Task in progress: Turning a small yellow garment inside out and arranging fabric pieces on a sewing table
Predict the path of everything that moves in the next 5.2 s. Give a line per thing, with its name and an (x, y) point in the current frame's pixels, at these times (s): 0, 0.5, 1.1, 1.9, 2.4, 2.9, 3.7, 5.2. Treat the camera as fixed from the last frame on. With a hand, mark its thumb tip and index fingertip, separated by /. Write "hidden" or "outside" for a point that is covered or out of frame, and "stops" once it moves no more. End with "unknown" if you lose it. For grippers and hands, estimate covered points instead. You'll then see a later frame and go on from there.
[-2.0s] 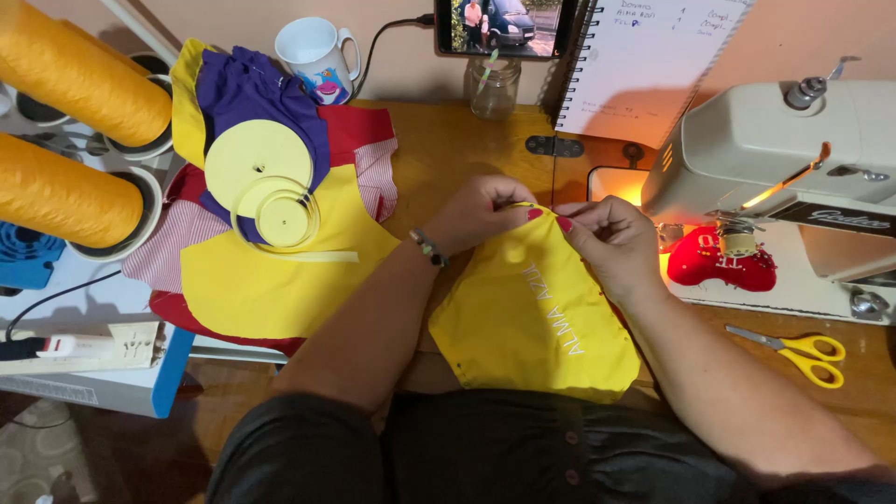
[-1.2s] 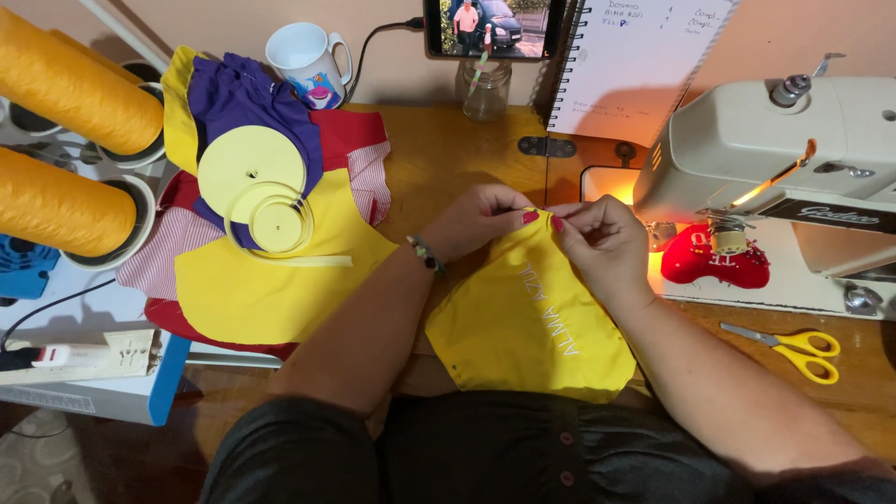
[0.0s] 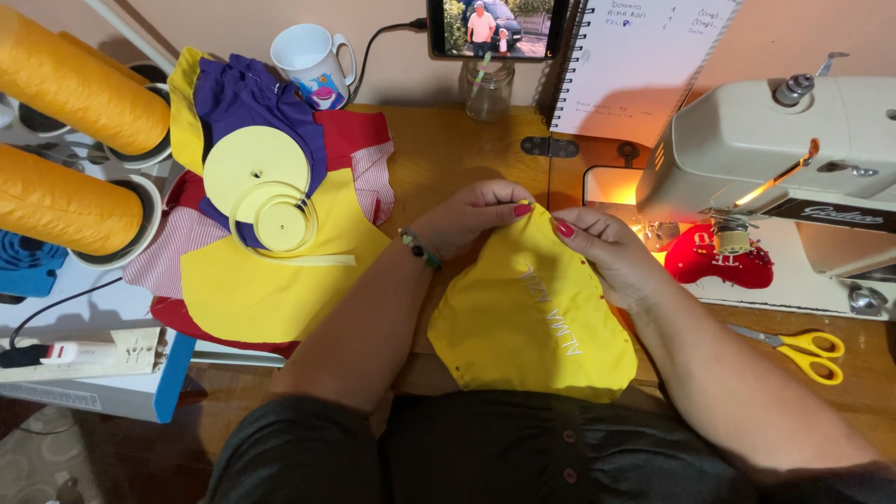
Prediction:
left hand: (527, 210)/(533, 212) (529, 219)/(535, 219) (533, 227)/(540, 228) (531, 220)/(535, 219) (530, 229)/(531, 212) (517, 219)/(515, 210) (516, 220)/(516, 207) (495, 204)/(493, 202)
right hand: (557, 235)/(546, 226) (561, 246)/(551, 243) (563, 242)/(557, 244) (557, 238)/(560, 249) (544, 238)/(546, 233) (555, 225)/(555, 218) (553, 217)/(554, 206) (644, 346)/(627, 324)

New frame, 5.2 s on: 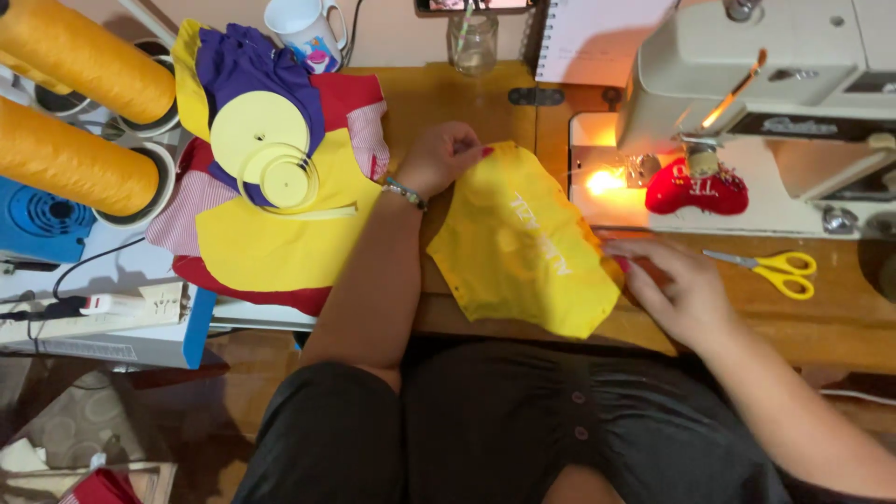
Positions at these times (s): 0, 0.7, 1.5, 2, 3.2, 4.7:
yellow fabric piece with white lettering: (524, 245) (524, 257) (530, 277) (520, 267) (497, 228) (498, 228)
left hand: (485, 151)/(483, 150) (434, 185)/(423, 192) (587, 232)/(597, 205) (563, 213)/(581, 189) (527, 148)/(537, 131) (522, 139)/(524, 128)
right hand: (623, 264)/(606, 246) (634, 295)/(643, 278) (609, 252)/(626, 240) (572, 223)/(586, 214) (536, 144)/(543, 133) (537, 133)/(539, 125)

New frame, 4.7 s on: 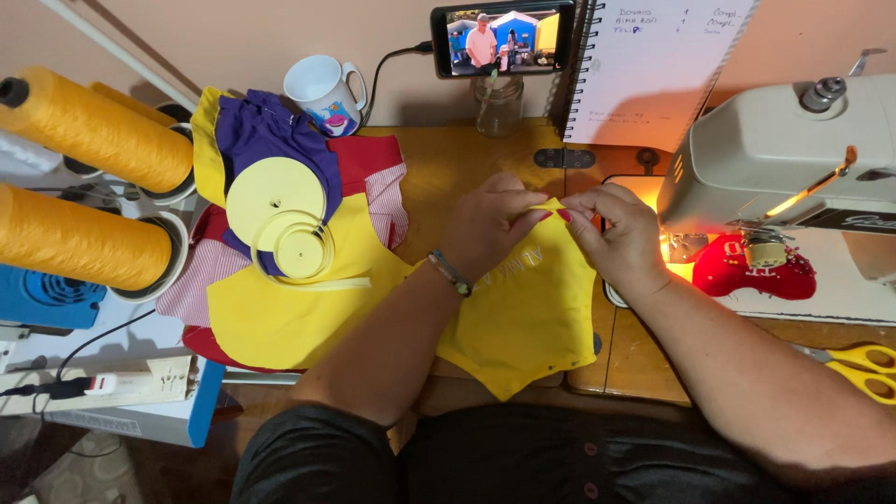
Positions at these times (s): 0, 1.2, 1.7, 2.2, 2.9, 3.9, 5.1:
red heart-shaped pincushion: (753, 270) (753, 270) (753, 270) (753, 270) (753, 270) (741, 266) (725, 269)
left hand: (546, 213)/(549, 201) (546, 224)/(547, 219) (547, 221)/(548, 218) (547, 224)/(550, 222) (537, 211)/(537, 202) (538, 217)/(544, 220) (538, 219)/(536, 227)
right hand: (563, 208)/(565, 200) (557, 213)/(559, 207) (559, 214)/(560, 213) (557, 213)/(560, 215) (556, 315)/(551, 292) (784, 257)/(788, 242) (791, 267)/(790, 254)

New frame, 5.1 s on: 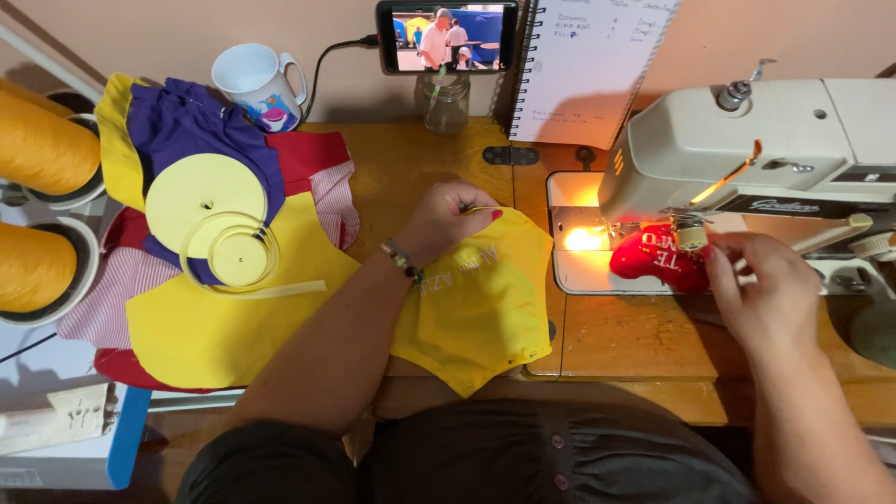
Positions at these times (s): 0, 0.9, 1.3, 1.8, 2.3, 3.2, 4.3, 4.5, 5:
left hand: (495, 214)/(494, 223) (499, 208)/(500, 202) (498, 207)/(499, 200) (497, 206)/(498, 199) (501, 206)/(499, 201) (504, 203)/(512, 201) (499, 215)/(501, 209) stops
right hand: (716, 251)/(715, 240) (527, 199)/(531, 208) (518, 205)/(523, 209) (512, 204)/(513, 210) (520, 199)/(523, 202) (524, 198)/(524, 197) (514, 204)/(518, 211) (517, 203)/(519, 204) (516, 203)/(522, 198)

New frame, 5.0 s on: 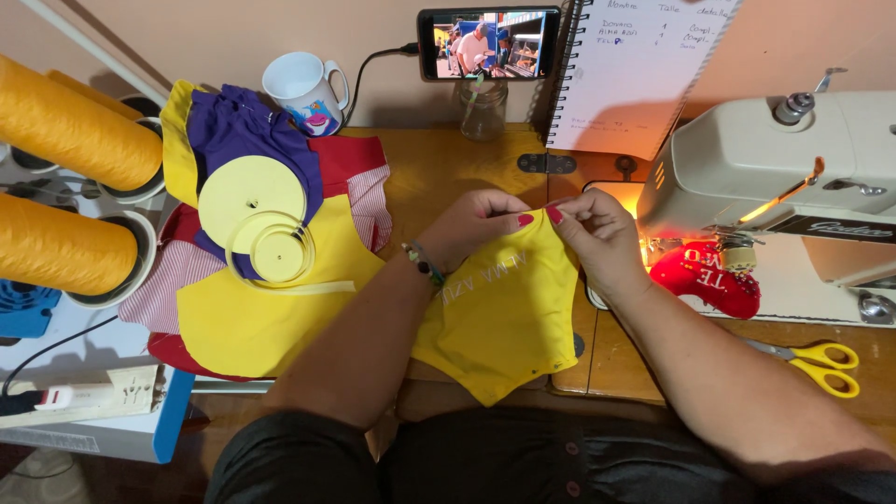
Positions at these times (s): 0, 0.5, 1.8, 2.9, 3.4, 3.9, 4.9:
left hand: (530, 221)/(534, 216) (530, 222)/(543, 220) (523, 211)/(536, 206) (530, 229)/(529, 232) (531, 227)/(530, 230) (525, 222)/(525, 222) (410, 287)/(401, 284)
right hand: (546, 214)/(552, 209) (555, 208)/(565, 202) (563, 203)/(548, 203) (551, 214)/(551, 227) (551, 216)/(552, 224) (547, 220)/(549, 216) (552, 214)/(556, 202)

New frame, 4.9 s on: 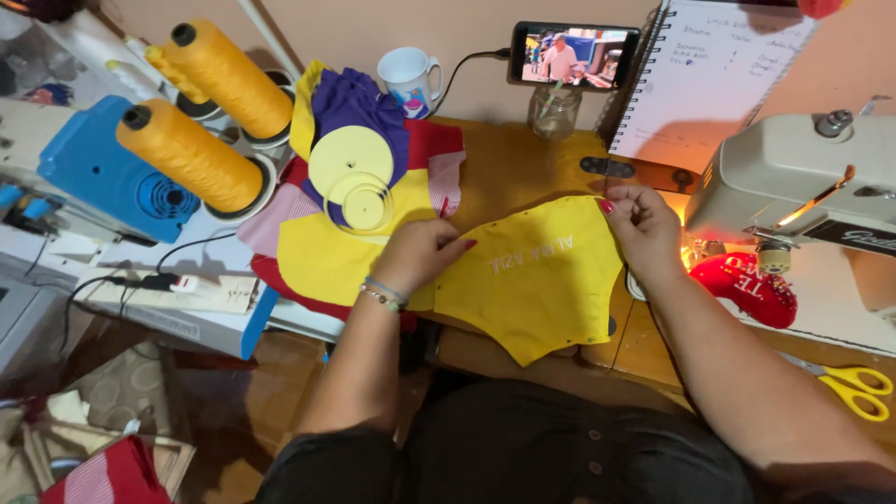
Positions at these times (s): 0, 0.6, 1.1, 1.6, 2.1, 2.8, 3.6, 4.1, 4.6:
yellow fabric piece with white lettering: (532, 277) (541, 274) (533, 277) (547, 273) (543, 331) (586, 336) (588, 345) (590, 343) (580, 344)
left hand: (473, 242)/(464, 241) (430, 241)/(432, 231) (457, 287)/(435, 279) (475, 301)/(457, 293) (508, 329)/(498, 305) (595, 311)/(591, 277) (575, 337)/(582, 329) (584, 327)/(590, 314) (580, 313)/(584, 306)
right hand: (607, 204)/(612, 194) (625, 211)/(614, 181) (553, 272)/(574, 219) (540, 377)/(516, 332) (560, 299)/(546, 256) (608, 298)/(611, 281) (604, 334)/(607, 332) (603, 327)/(606, 324) (592, 318)/(591, 313)

